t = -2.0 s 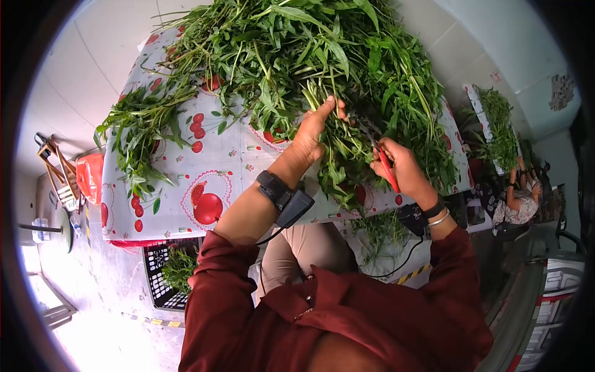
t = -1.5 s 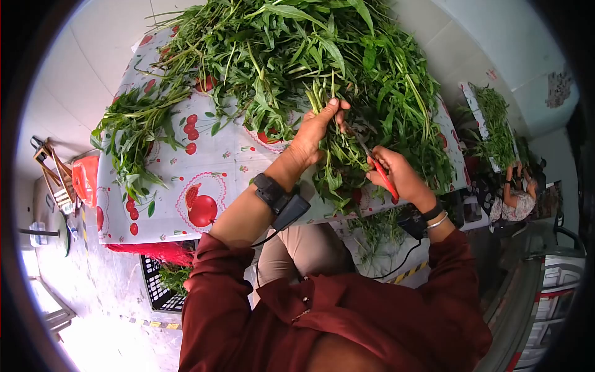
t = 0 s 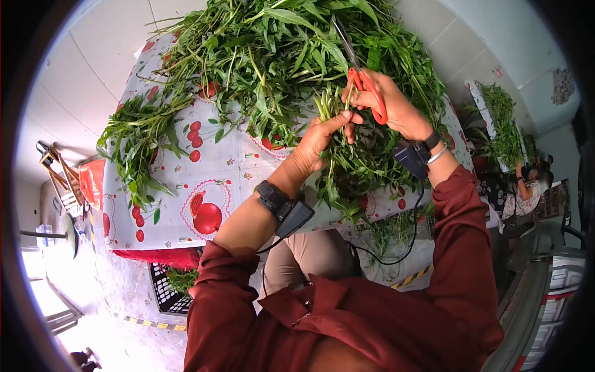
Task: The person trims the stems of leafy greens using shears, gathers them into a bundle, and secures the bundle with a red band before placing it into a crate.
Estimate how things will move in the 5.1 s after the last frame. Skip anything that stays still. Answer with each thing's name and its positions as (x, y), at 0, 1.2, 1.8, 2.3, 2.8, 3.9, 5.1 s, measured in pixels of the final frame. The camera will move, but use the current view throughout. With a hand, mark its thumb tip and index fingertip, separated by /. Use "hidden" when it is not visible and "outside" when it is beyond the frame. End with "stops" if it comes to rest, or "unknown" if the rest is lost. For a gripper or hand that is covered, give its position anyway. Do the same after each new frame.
red-handled shears: (359, 73) (351, 85) (332, 85) (325, 77) (252, 22) (443, 158) (466, 97)
thick leafy green stalk: hidden hidden hidden hidden hidden (417, 98) (455, 101)
left hand: (350, 111)/(359, 121) (352, 114)/(354, 123) (348, 118)/(352, 123) (346, 112)/(350, 121) (342, 108)/(350, 121) (340, 107)/(348, 119) (338, 108)/(345, 118)
right hand: (353, 96)/(350, 88) (344, 101)/(345, 90) (329, 98)/(329, 87) (322, 85)/(320, 74) (268, 13)/(255, 9) (446, 165)/(450, 149) (453, 105)/(456, 104)

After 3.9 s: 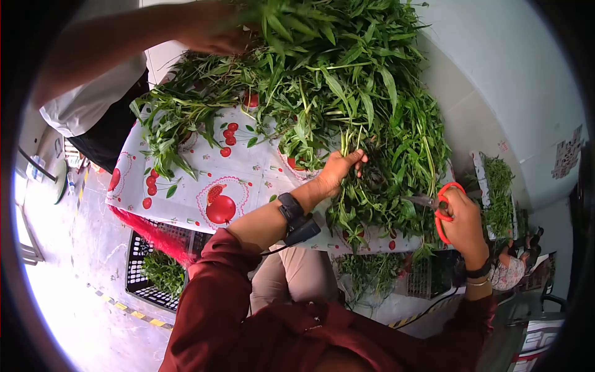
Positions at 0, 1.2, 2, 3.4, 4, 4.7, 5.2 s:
red-handled shears: (437, 205) (466, 162) (405, 159) (414, 151) (388, 175) (404, 175) (397, 179)
thick leafy green stalk: (426, 153) (456, 163) (382, 149) (384, 174) (375, 175) stops
left hand: (362, 149)/(366, 161) (360, 150)/(363, 160) (356, 143)/(360, 147) (358, 144)/(362, 145) (357, 144)/(359, 146) (360, 144)/(363, 134) (360, 144)/(364, 137)
right hand: (439, 210)/(444, 197) (453, 167)/(456, 166) (394, 165)/(399, 163) (402, 162)/(403, 156) (381, 184)/(385, 180) (407, 176)/(401, 196) (401, 178)/(395, 201)

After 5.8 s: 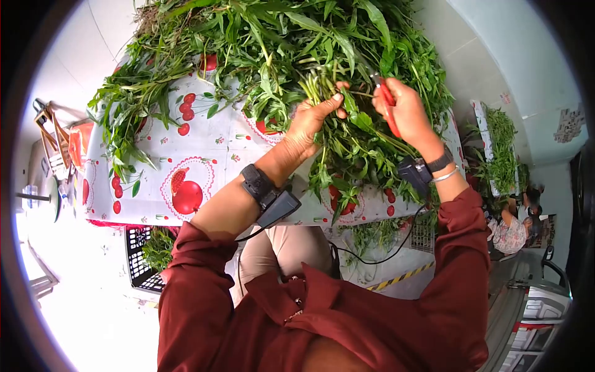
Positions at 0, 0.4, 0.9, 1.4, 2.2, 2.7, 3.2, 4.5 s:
red-handled shears: (382, 86) (410, 76) (338, 75) (433, 128) (390, 194) (392, 189) (391, 176) (387, 163)
left hand: (343, 96)/(348, 88) (344, 98)/(349, 92) (347, 107)/(344, 105) (324, 82)/(334, 95) (320, 80)/(321, 101) (315, 79)/(321, 93) (310, 79)/(322, 92) (310, 79)/(322, 96)
right hand: (376, 97)/(378, 99) (398, 93)/(399, 91) (337, 89)/(342, 91) (428, 133)/(413, 147) (385, 201)/(381, 217) (379, 198)/(388, 208) (379, 186)/(396, 189) (381, 171)/(395, 164)

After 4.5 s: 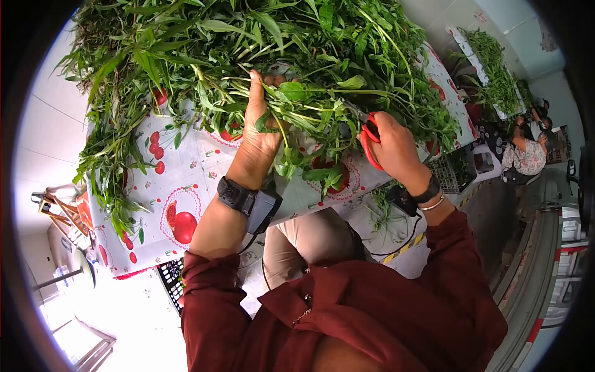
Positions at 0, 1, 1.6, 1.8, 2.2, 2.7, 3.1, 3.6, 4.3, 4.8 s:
red-handled shears: (366, 124) (404, 84) (392, 64) (355, 50) (296, 64) (237, 34) (233, 47) (240, 29) (373, 40) (388, 157)
bundle of leafy green stems: (292, 108) (295, 109) (301, 112) (305, 113) (299, 111) (303, 111) (302, 116) (303, 112) (296, 115) (293, 113)
thick leafy green stalk: (337, 91) (343, 93) (346, 97) (336, 63) hidden hidden hidden hidden hidden hidden
left hand: (250, 71)/(268, 82) (252, 73)/(267, 83) (266, 69)/(289, 79) (274, 69)/(295, 72) (280, 71)/(291, 69) (284, 72)/(292, 74) (291, 78)/(294, 78) (289, 74)/(295, 74) (261, 68)/(274, 87) (252, 67)/(267, 89)
right hand: (363, 134)/(376, 122) (385, 104)/(395, 103) (385, 85)/(383, 76) (358, 81)/(350, 71) (296, 87)/(288, 79) (259, 50)/(234, 44) (262, 54)/(240, 55) (245, 49)/(241, 43) (371, 51)/(359, 70) (400, 157)/(380, 183)

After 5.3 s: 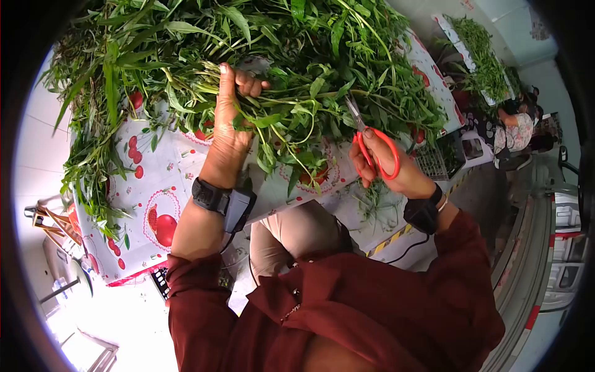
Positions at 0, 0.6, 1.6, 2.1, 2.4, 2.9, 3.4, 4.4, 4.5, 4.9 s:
red-handled shears: (363, 130) (405, 91) (283, 35) (278, 45) (275, 45) (310, 49) (338, 77) (328, 75) (329, 78) (313, 69)
left hand: (220, 64)/(237, 86) (218, 64)/(235, 84) (246, 66)/(257, 59) (245, 64)/(255, 54) (252, 64)/(261, 52) (243, 65)/(263, 56) (241, 63)/(269, 57) (244, 64)/(272, 59) (243, 63)/(269, 59) (238, 63)/(264, 59)
right hand: (370, 129)/(357, 158) (391, 110)/(394, 109) (290, 58)/(285, 53) (281, 71)/(280, 63) (278, 69)/(274, 62) (308, 77)/(312, 76) (342, 93)/(351, 89) (336, 85)/(345, 86) (338, 88)/(349, 88) (319, 89)/(317, 83)

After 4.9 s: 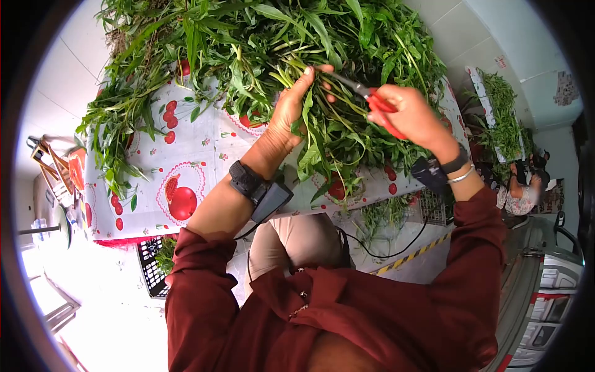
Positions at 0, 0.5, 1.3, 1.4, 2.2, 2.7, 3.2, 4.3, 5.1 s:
red-handled shears: (370, 95) (389, 77) (372, 81) (382, 86) (435, 78) (467, 90) (387, 95) (418, 147) (403, 140)
long pale green stalk: (408, 54) (408, 54) (408, 54) (408, 54) (417, 67) (453, 73) (342, 84) (369, 94) (365, 97)
left hand: (308, 67)/(329, 72) (305, 67)/(326, 70) (310, 71)/(324, 77) (309, 70)/(321, 77) (302, 66)/(306, 84) (311, 72)/(317, 78) (317, 73)/(326, 67) (298, 65)/(311, 75) (299, 65)/(309, 76)
right hand: (371, 113)/(370, 108) (383, 94)/(385, 94) (361, 98)/(372, 99) (372, 101)/(380, 102) (429, 86)/(429, 83) (452, 99)/(454, 94) (389, 114)/(386, 97) (422, 158)/(403, 164) (407, 145)/(390, 164)

